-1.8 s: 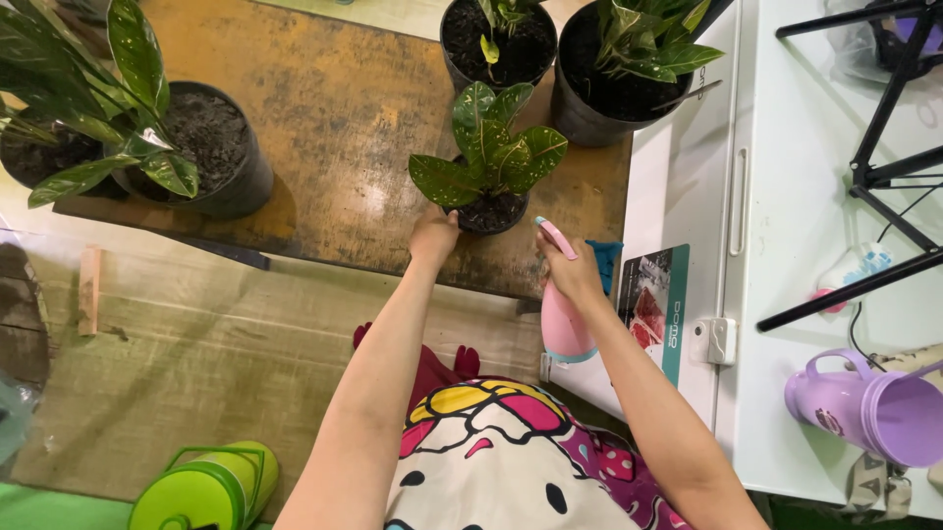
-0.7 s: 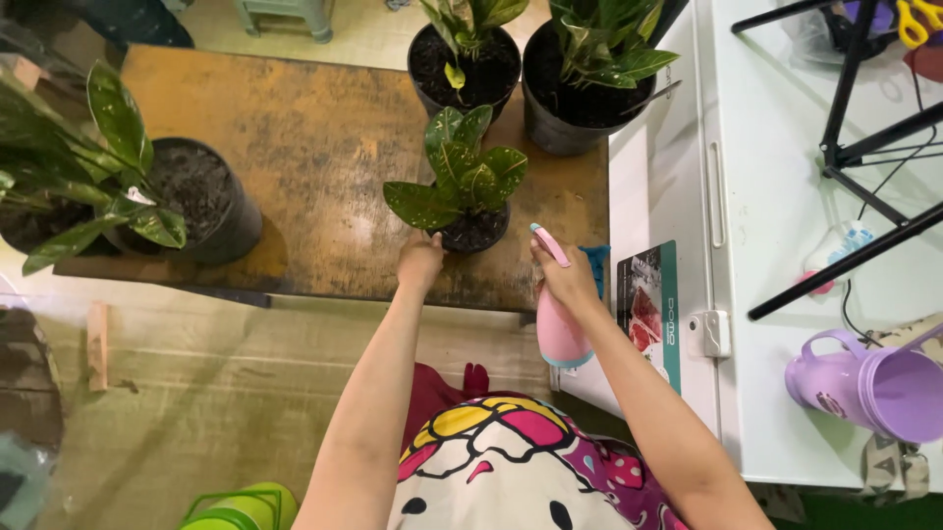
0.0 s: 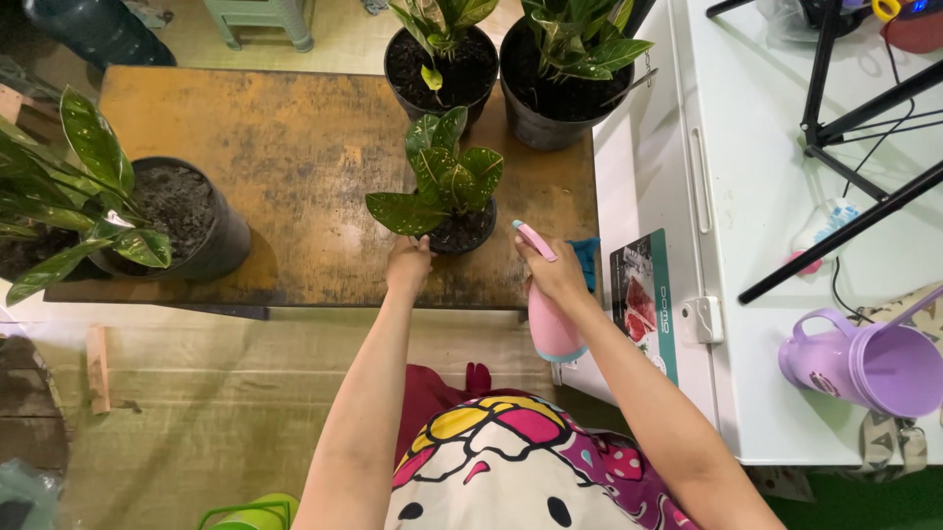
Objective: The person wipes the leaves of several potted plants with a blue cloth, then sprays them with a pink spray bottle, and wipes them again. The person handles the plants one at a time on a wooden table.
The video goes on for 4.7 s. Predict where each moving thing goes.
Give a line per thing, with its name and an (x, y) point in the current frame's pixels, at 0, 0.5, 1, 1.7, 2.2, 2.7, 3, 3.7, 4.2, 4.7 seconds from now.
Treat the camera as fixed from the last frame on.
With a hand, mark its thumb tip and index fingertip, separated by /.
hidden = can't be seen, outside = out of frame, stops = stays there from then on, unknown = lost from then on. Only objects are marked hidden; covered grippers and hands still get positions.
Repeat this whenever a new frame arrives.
pink spray bottle: (551, 306) (552, 307) (551, 303) (535, 309) (531, 307) (539, 311) (540, 317) (537, 313) (542, 304) (527, 282)
left hand: (423, 241)/(420, 245) (426, 239)/(422, 250) (442, 249)/(442, 253) (419, 251)/(387, 231) (419, 250)/(386, 229) (418, 250)/(386, 230) (418, 251)/(386, 231) (421, 251)/(394, 241) (412, 222)/(399, 212) (421, 256)/(396, 250)
right hand: (516, 240)/(522, 260) (515, 246)/(520, 267) (523, 240)/(526, 264) (493, 248)/(502, 262) (494, 248)/(500, 265) (500, 251)/(504, 263) (496, 263)/(500, 274) (491, 254)/(494, 267) (509, 242)/(511, 253) (505, 227)/(503, 230)

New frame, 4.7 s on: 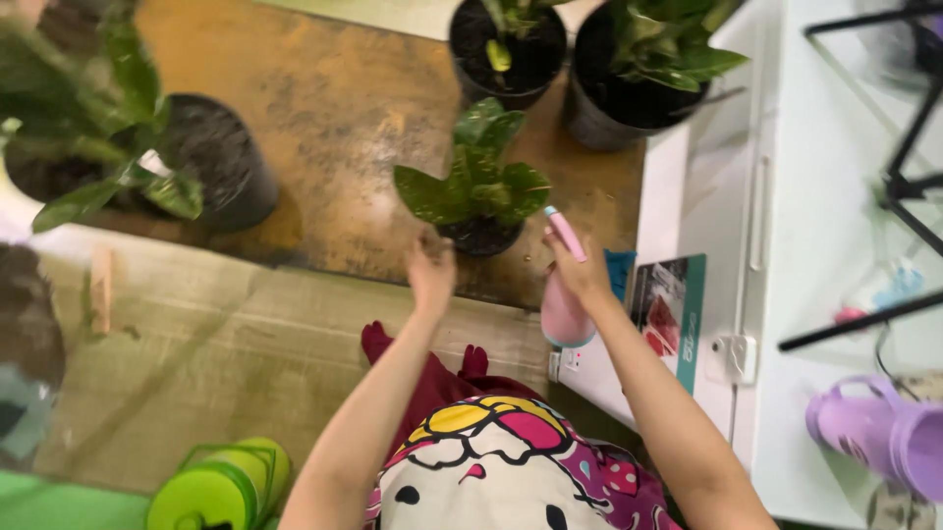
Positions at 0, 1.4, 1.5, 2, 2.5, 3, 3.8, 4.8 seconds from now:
pink spray bottle: (564, 294) (573, 320) (568, 324) (557, 332) (551, 326) (553, 325) (558, 345) (571, 335)
small speckled plant in black pot: (477, 199) (475, 197) (473, 198) (474, 196) (477, 184) stops
left hand: (453, 245)/(428, 234) (428, 209)/(423, 203) (429, 219)/(421, 214) (433, 231)/(421, 216) (435, 226)/(423, 208) (435, 220)/(423, 209) stops
right hand: (551, 234)/(547, 236) (545, 263)/(545, 262) (539, 269)/(538, 268) (528, 272)/(524, 287) (527, 263)/(522, 280) (529, 260)/(527, 277) (529, 281)/(526, 285) (534, 268)/(540, 279)

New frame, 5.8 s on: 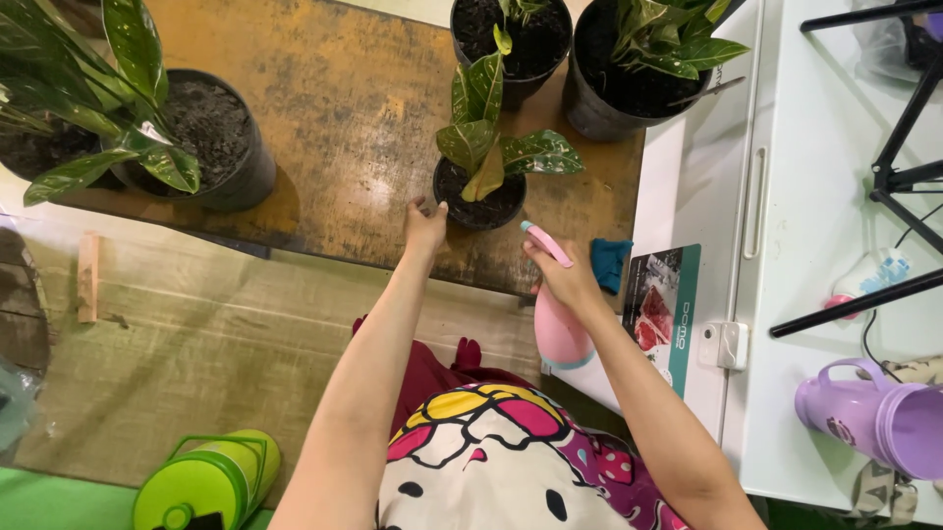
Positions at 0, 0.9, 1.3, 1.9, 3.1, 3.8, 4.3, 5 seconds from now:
pink spray bottle: (558, 312) (549, 307) (548, 291) (556, 302) (602, 215) (615, 109) (607, 121) (632, 114)
small speckled plant in black pot: (482, 163) (479, 159) (479, 159) (479, 159) (474, 157) (512, 149) (532, 135) (537, 132)
left hand: (443, 202)/(420, 198) (419, 187)/(412, 166) (433, 170)/(431, 155) (427, 167)/(430, 162) (428, 189)/(446, 193) (452, 173)/(471, 172) (456, 196)/(486, 189) (462, 187)/(485, 188)
right hand: (524, 245)/(521, 256) (517, 250)/(517, 261) (524, 229)/(522, 234) (529, 245)/(527, 248) (534, 174)/(551, 197) (541, 111)/(543, 121) (539, 142)/(553, 148) (562, 138)/(572, 146)

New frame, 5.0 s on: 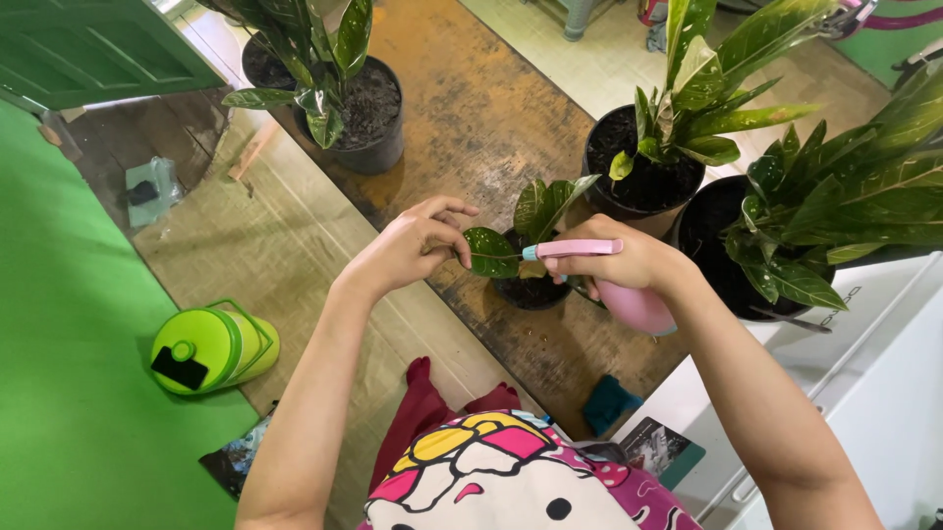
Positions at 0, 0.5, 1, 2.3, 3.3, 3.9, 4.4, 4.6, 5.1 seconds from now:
pink spray bottle: (626, 291) (636, 303) (626, 312) (476, 305) (457, 326) (462, 327) (423, 297) (383, 280) (343, 255)
small speckled plant in black pot: (533, 253) (531, 254) (513, 245) (524, 240) (531, 247) (522, 244) (540, 241) (538, 248) (524, 242)
left hand: (456, 255)/(468, 267) (466, 251)/(480, 263) (503, 155)/(528, 155) (589, 151)/(611, 204) (583, 152)/(608, 202) (517, 212)/(536, 208) (545, 186)/(553, 182) (548, 187)/(547, 188) (524, 177)/(540, 187)
right hand: (554, 271)/(564, 283) (564, 270)/(567, 281) (612, 240)/(590, 248) (526, 241)/(513, 254) (501, 248)/(486, 272) (522, 260)/(509, 270) (470, 217)/(461, 234) (434, 210)/(428, 228) (408, 193)/(397, 218)

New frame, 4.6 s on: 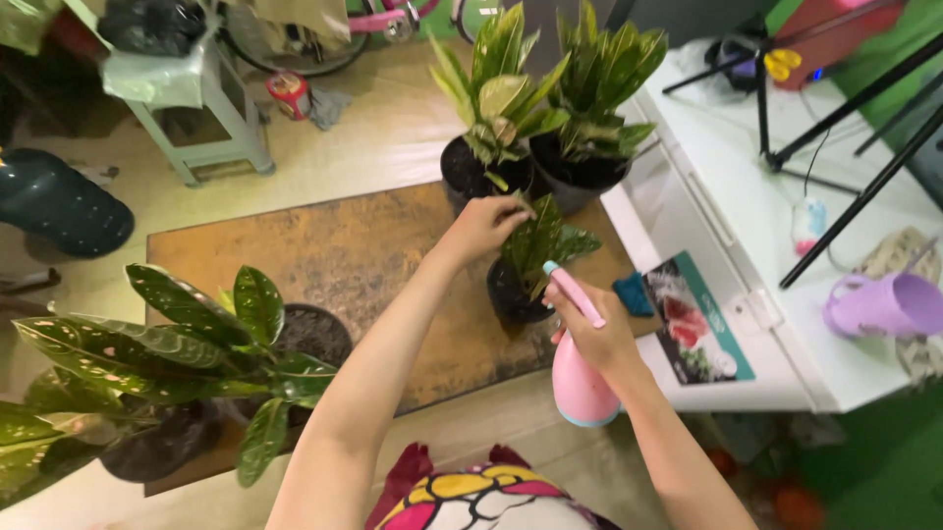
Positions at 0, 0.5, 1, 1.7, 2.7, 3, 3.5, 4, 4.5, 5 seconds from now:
pink spray bottle: (582, 362) (543, 390) (549, 397) (599, 358) (705, 305) (702, 295) (704, 287) (706, 282) (707, 286) (694, 286)
small speckled plant in black pot: (529, 268) (523, 274) (526, 273) (525, 268) (525, 268) (525, 268) (507, 273) (504, 275) (501, 277) (494, 280)
left hand: (528, 220)/(521, 223) (524, 226)/(530, 223) (527, 228)/(530, 219) (539, 216)/(549, 204) (618, 292)/(617, 295) (550, 258)/(549, 266) (549, 269)/(549, 272) (548, 269)/(551, 271) (553, 273)/(549, 274) (551, 278)/(548, 277)
right hand: (548, 289)/(546, 308) (525, 302)/(522, 330) (525, 313)/(525, 337) (601, 280)/(597, 259) (657, 253)/(664, 274) (650, 255)/(661, 271) (649, 258)/(662, 271) (652, 249)/(660, 264) (649, 262)/(659, 275) (636, 266)/(645, 280)

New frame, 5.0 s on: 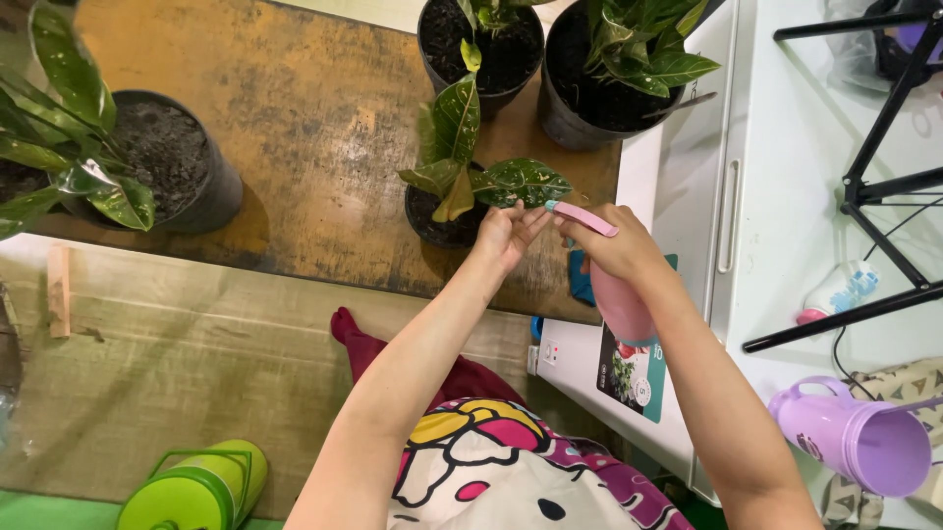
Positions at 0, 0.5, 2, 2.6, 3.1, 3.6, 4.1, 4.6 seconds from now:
pink spray bottle: (619, 289) (626, 247) (633, 193) (633, 206) (626, 199) (622, 181) (588, 111) (547, 146)
small speckled plant in black pot: (449, 181) (448, 181) (469, 175) (461, 179) (453, 184) (450, 175) (450, 175) (449, 157)
left hand: (518, 208)/(516, 205) (501, 196)/(521, 202) (488, 198)/(506, 179) (479, 203)/(506, 186) (479, 213)/(501, 200) (465, 193)/(507, 200) (351, 116)/(350, 108) (473, 114)/(477, 107)
right hand: (561, 231)/(568, 254) (584, 179)/(591, 208) (563, 202)/(575, 209) (563, 223)/(576, 229) (547, 193)/(562, 201) (552, 159)/(556, 172) (536, 43)/(529, 63) (494, 94)/(504, 109)

